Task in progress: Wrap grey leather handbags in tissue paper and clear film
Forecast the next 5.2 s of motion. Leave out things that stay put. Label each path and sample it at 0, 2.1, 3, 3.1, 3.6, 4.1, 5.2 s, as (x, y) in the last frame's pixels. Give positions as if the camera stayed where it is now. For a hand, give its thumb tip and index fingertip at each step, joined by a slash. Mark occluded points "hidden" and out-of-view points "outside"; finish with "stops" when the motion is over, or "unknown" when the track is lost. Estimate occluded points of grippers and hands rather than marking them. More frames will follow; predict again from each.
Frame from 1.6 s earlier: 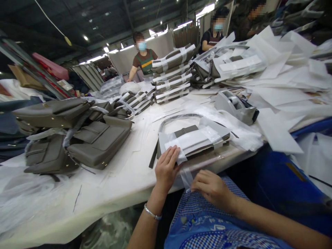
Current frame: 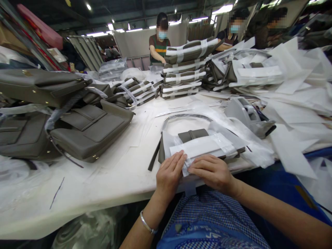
translucent wrapping strip: (187, 173) (188, 166) (182, 155) (183, 153) (184, 156) stops
right hand: (195, 172)/(188, 171) (199, 176)/(188, 179) (179, 146)/(181, 146) (183, 143)/(183, 143) (258, 108)/(262, 113) unknown

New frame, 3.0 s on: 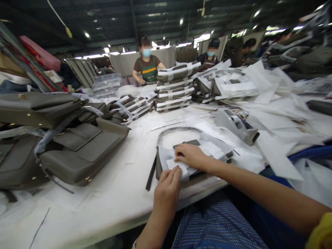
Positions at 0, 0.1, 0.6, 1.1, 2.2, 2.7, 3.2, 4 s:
right hand: (175, 159)/(177, 159) (179, 156)/(179, 156) (240, 118)/(244, 122) unknown

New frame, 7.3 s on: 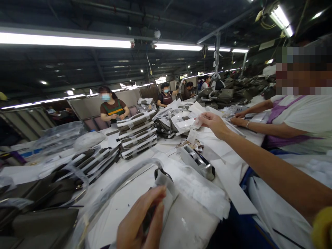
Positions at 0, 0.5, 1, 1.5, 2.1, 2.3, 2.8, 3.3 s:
grey leather handbag with white wrapping: (153, 211) (153, 211) (153, 211) (153, 211) (153, 211) (153, 211) (153, 211) (133, 236)
hang tag with string: (193, 135) (201, 191) (187, 181) (189, 196) (151, 202) (154, 234) (111, 244) hidden
left hand: (167, 198)/(165, 181) (197, 166)/(197, 160) (186, 157)/(185, 160) (190, 158)/(187, 160) (139, 200)/(142, 195) (65, 234)/(69, 220) (101, 242)/(106, 226) outside
right hand: (198, 117)/(198, 119) (194, 143)/(192, 144) (209, 168)/(207, 166) (211, 181)/(196, 162) (169, 207)/(162, 211) (150, 214)/(150, 227) (107, 232)/(107, 239) outside

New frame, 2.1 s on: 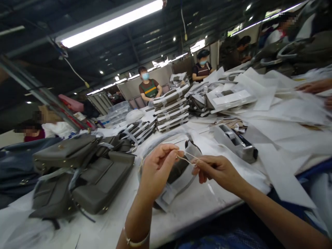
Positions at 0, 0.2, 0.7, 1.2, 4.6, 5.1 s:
grey leather handbag with white wrapping: (176, 174) (176, 174) (176, 174) (167, 176) (165, 164) (164, 166)
hang tag with string: (182, 156) (182, 178) (155, 175) hidden hidden hidden
left hand: (173, 150)/(175, 149) (133, 157)/(134, 152) (149, 172)/(151, 166) (126, 186)/(124, 176) (137, 152)/(136, 149) (147, 155)/(144, 153)
right hand: (196, 164)/(190, 166) (180, 166)/(180, 175) (152, 168)/(152, 172) (157, 194)/(151, 197) unknown

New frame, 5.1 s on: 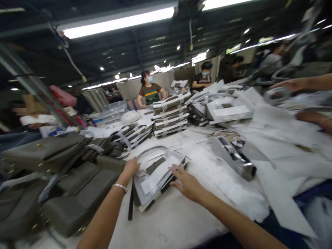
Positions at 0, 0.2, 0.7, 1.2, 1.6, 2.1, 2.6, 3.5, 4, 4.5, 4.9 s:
grey leather handbag with white wrapping: (158, 176) (161, 172) (164, 179) (166, 180) (166, 182) (166, 191) (167, 192) (169, 185) (177, 176) (177, 170) (173, 181)
coiled strap in clear film: (276, 95) (276, 95) (276, 95) (195, 137) (191, 161) (169, 161) (166, 167) (159, 167) (159, 153) (163, 141) (158, 154)
small paper band: hidden hidden hidden hidden hidden hidden hidden hidden hidden (210, 131) (194, 165)
left hand: (140, 162)/(137, 160) (141, 160)/(140, 155) (141, 152)/(140, 152) (145, 154)/(153, 162) (162, 147)/(160, 153) (165, 150)/(167, 145) (156, 150)/(161, 159) (143, 149)/(144, 165) (143, 153)/(148, 166) (144, 148)/(150, 162) (147, 146)/(154, 160)
right hand: (174, 185)/(170, 171) (171, 188)/(170, 173) (200, 147)/(196, 146) (194, 136)/(197, 135) (185, 172)/(190, 171) (160, 165)/(163, 163) (154, 174)/(159, 170) (198, 151)/(195, 149) unknown

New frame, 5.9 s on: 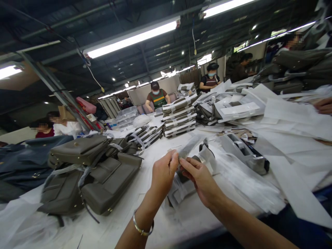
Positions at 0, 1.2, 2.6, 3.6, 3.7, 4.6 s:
grey leather handbag with white wrapping: (187, 181) (186, 173) (186, 178) (189, 170) stops
coiled strap in clear film: (175, 160) (175, 152) (180, 152) (179, 149) stops
left hand: (177, 154)/(180, 156) (180, 162)/(179, 156) (181, 164)/(179, 154) (180, 162)/(174, 155) (180, 162)/(174, 155) (178, 159)/(173, 152)
right hand: (180, 159)/(176, 161) (183, 165)/(181, 165) (185, 162)/(183, 161) (253, 146)/(250, 151) (257, 147)/(255, 149) (254, 166)/(253, 168)

